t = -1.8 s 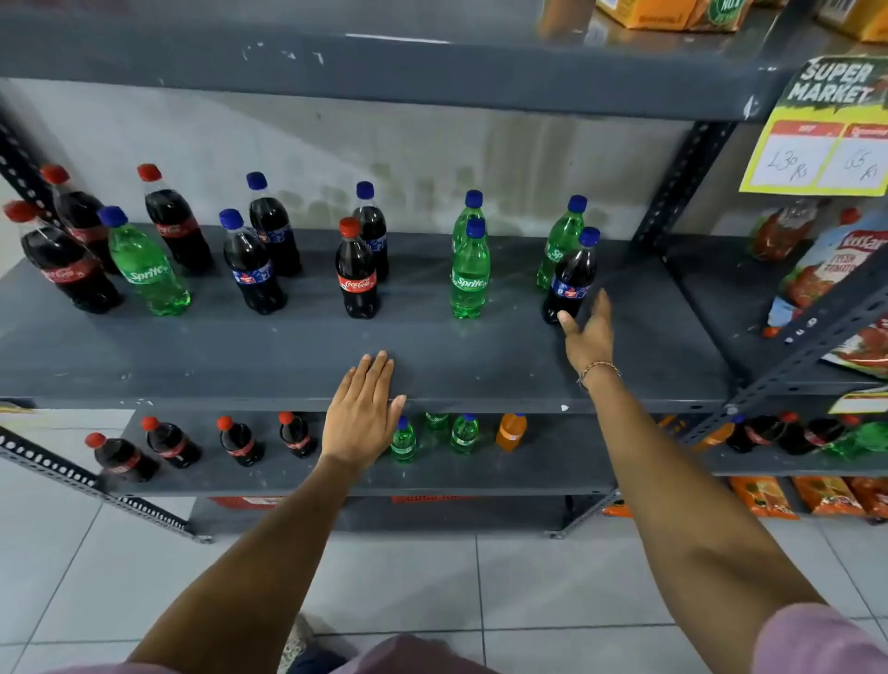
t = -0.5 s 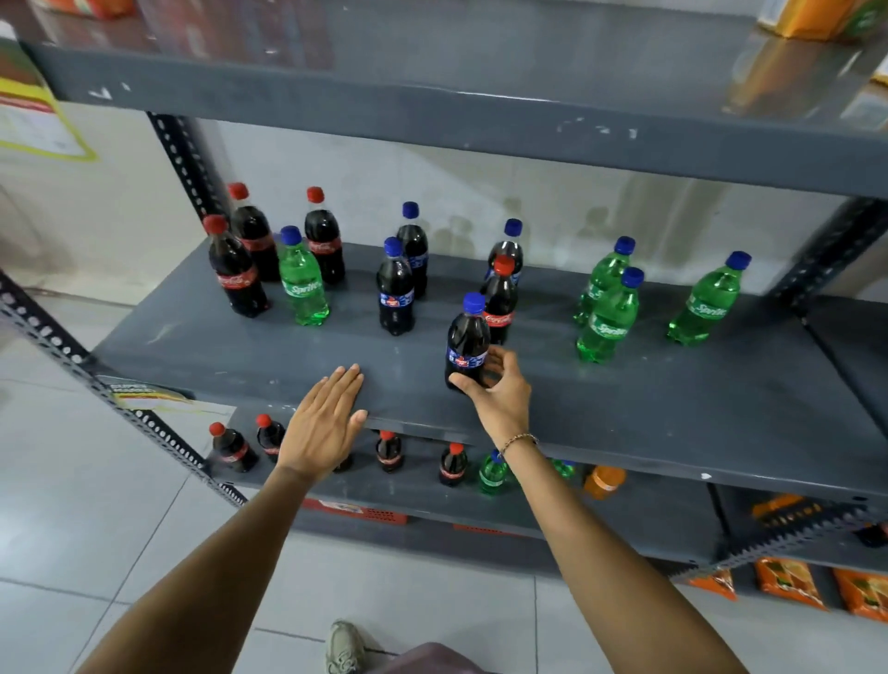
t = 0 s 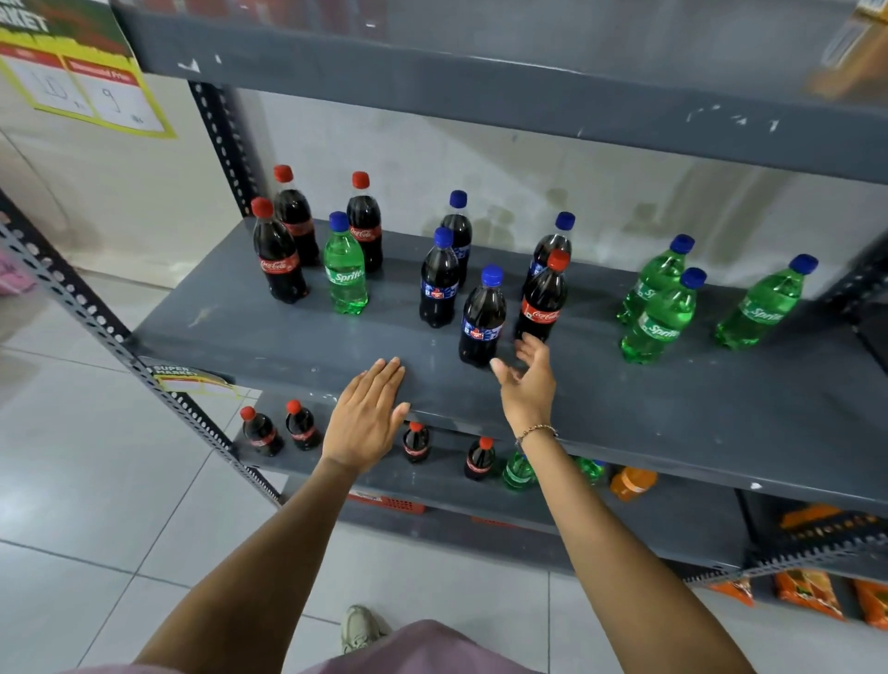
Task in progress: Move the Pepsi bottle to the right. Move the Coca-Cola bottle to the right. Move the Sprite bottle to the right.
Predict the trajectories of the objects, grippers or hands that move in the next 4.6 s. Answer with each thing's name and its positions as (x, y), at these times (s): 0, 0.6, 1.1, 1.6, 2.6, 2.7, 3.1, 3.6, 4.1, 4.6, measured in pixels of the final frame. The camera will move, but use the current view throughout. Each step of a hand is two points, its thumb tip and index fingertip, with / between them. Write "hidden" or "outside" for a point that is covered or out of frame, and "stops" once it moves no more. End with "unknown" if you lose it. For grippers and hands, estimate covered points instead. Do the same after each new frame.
Pepsi bottle with blue cap: (483, 321) (483, 321) (483, 321) (483, 321) (545, 301) stops
Coca-Cola bottle with red cap: (541, 300) (543, 302) (583, 341) (619, 350) (619, 350) (619, 350) (619, 350) (597, 354) (391, 316) (286, 288)
left hand: (404, 397)/(393, 376) (405, 396)/(394, 375) (405, 397)/(394, 374) (406, 398)/(395, 373) (405, 398)/(394, 375) (405, 397)/(394, 376) (405, 397)/(394, 375) (404, 402)/(394, 375) (258, 369)/(255, 347) (255, 369)/(254, 349)
right hand: (494, 361)/(521, 338) (525, 330)/(552, 311) (569, 372)/(599, 342) (574, 399)/(585, 390) (532, 341)/(550, 319) (529, 336)/(552, 315) (567, 391)/(591, 390) (576, 386)/(604, 371) (368, 351)/(395, 336) (283, 331)/(314, 306)

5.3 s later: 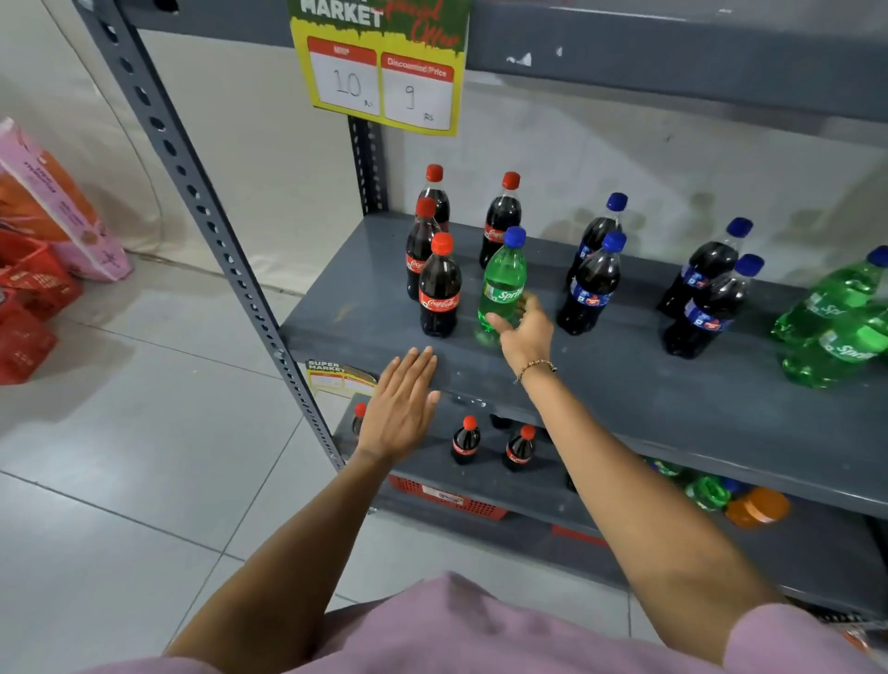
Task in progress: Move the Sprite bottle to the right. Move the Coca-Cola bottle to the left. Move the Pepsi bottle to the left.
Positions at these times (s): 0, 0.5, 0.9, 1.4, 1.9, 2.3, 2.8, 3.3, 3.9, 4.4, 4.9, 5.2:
Coca-Cola bottle with red cap: (440, 289) (440, 289) (440, 289) (440, 289) (440, 289) (440, 289) (440, 289) (443, 289) (495, 266) stops
green Sprite bottle: (502, 286) (676, 368) (886, 405) outside outside (879, 365) stops
left hand: (435, 388)/(430, 362) (605, 436)/(584, 406) (750, 467)/(718, 432) (755, 465)/(717, 431) (767, 462)/(717, 431) (716, 453)/(675, 421) (471, 383)/(437, 364) (452, 376)/(420, 351) (450, 377)/(422, 352) (448, 380)/(422, 354) (424, 301)/(393, 283) (436, 294)/(408, 270)
right hand: (488, 319)/(512, 302) (679, 403)/(696, 385) outside outside outside (819, 437)/(826, 445) (521, 349)/(522, 344) (431, 326)/(451, 304) (480, 300)/(498, 278) (482, 296)/(497, 277) (480, 302)/(507, 270) (481, 299)/(500, 275)

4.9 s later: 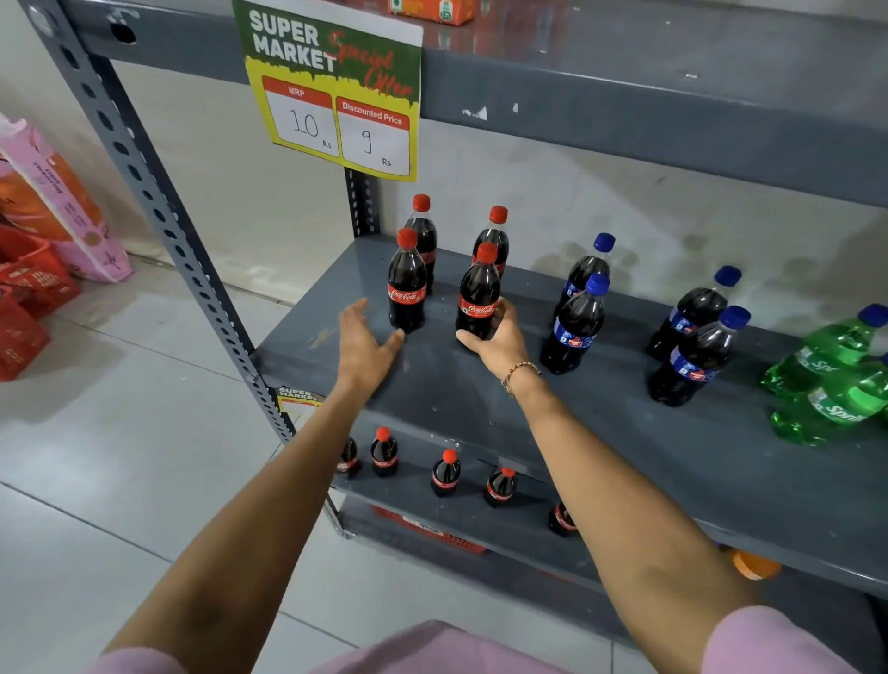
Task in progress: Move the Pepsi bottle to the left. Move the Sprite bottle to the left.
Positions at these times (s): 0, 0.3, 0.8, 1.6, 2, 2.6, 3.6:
left hand: (402, 331)/(373, 310) (416, 323)/(391, 297) (416, 319)/(385, 302) (485, 329)/(462, 307) (479, 348)/(456, 336) (582, 362)/(553, 335) (693, 400)/(646, 359)
right hand: (459, 335)/(491, 303) (461, 332)/(483, 307) (461, 338)/(493, 311) (550, 364)/(580, 344) (570, 382)/(600, 374) (661, 392)/(692, 372) (792, 429)/(830, 415)

